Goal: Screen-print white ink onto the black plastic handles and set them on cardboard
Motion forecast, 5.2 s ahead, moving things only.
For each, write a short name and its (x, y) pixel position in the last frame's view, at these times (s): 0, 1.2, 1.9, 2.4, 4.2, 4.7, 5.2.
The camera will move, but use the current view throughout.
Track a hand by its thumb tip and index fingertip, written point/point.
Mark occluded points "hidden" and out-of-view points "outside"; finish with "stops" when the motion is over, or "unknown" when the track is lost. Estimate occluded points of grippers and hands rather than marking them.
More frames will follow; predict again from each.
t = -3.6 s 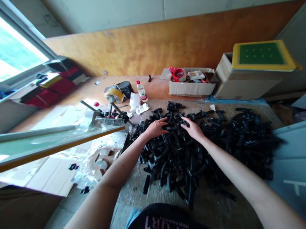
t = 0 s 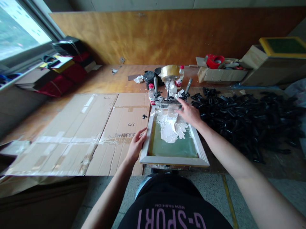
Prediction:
yellow-edged printing screen with white ink: (173, 135) (178, 101) (171, 136) (170, 135) (178, 100) (178, 118) (171, 135)
small squeegee: (173, 112) (173, 91) (173, 91) (177, 135) (173, 90) (173, 90) (171, 123)
black plastic handle: hidden (193, 125) hidden hidden hidden hidden (128, 146)
black plastic handle: hidden hidden hidden hidden (196, 122) (171, 135) hidden
right hand: (179, 110)/(180, 101) (194, 127)/(193, 125) (183, 118)/(183, 111) (176, 138)/(174, 141) (198, 131)/(193, 126) (183, 133)/(180, 133) (172, 127)/(171, 125)

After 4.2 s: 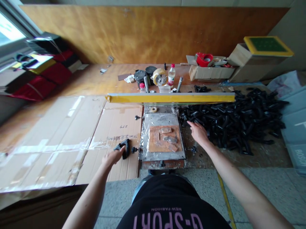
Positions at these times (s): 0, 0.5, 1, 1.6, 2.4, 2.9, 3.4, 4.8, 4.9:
yellow-edged printing screen with white ink: (170, 99) (171, 118) (165, 135) (164, 135) (171, 99) (171, 99) (171, 99) (164, 134) (164, 134)
small squeegee: (164, 90) (164, 90) (165, 123) (169, 136) (168, 106) (167, 90) (167, 90) (164, 142) (163, 133)
black plastic handle: (188, 121) (163, 136) hidden hidden (159, 135) (111, 155) stops
black plastic handle: hidden hidden hidden hidden hidden (190, 117) (170, 137) hidden hidden
right hand: (191, 129)/(186, 124) (177, 133)/(174, 133) (165, 127)/(164, 125) (167, 138)/(163, 136) (165, 138)/(167, 138) (190, 121)/(188, 121) (174, 136)/(177, 134) (166, 140)/(164, 140) (163, 136)/(162, 133)

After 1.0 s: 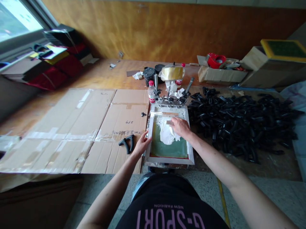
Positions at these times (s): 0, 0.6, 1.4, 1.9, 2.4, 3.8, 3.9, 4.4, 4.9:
yellow-edged printing screen with white ink: (170, 134) (170, 134) (184, 98) (184, 98) (184, 98) (169, 133) (169, 133) (187, 102) (175, 98)
small squeegee: (171, 122) (175, 135) (176, 105) (176, 89) (176, 89) (171, 141) (171, 132) (174, 91) (174, 91)
black plastic handle: hidden hidden (168, 133) (119, 149) stops
black plastic handle: hidden hidden hidden (197, 119) (175, 136) hidden hidden (172, 134) (145, 147)
left hand: (152, 137)/(149, 132) (151, 137)/(149, 132) (163, 133)/(168, 137) (123, 147)/(124, 155) unknown
right hand: (171, 126)/(170, 124) (172, 137)/(169, 135) (170, 137)/(172, 137) (197, 123)/(194, 122) (180, 136)/(182, 135) (172, 139)/(169, 139) (169, 135)/(168, 132) (185, 121)/(188, 121) (176, 138)/(172, 139)

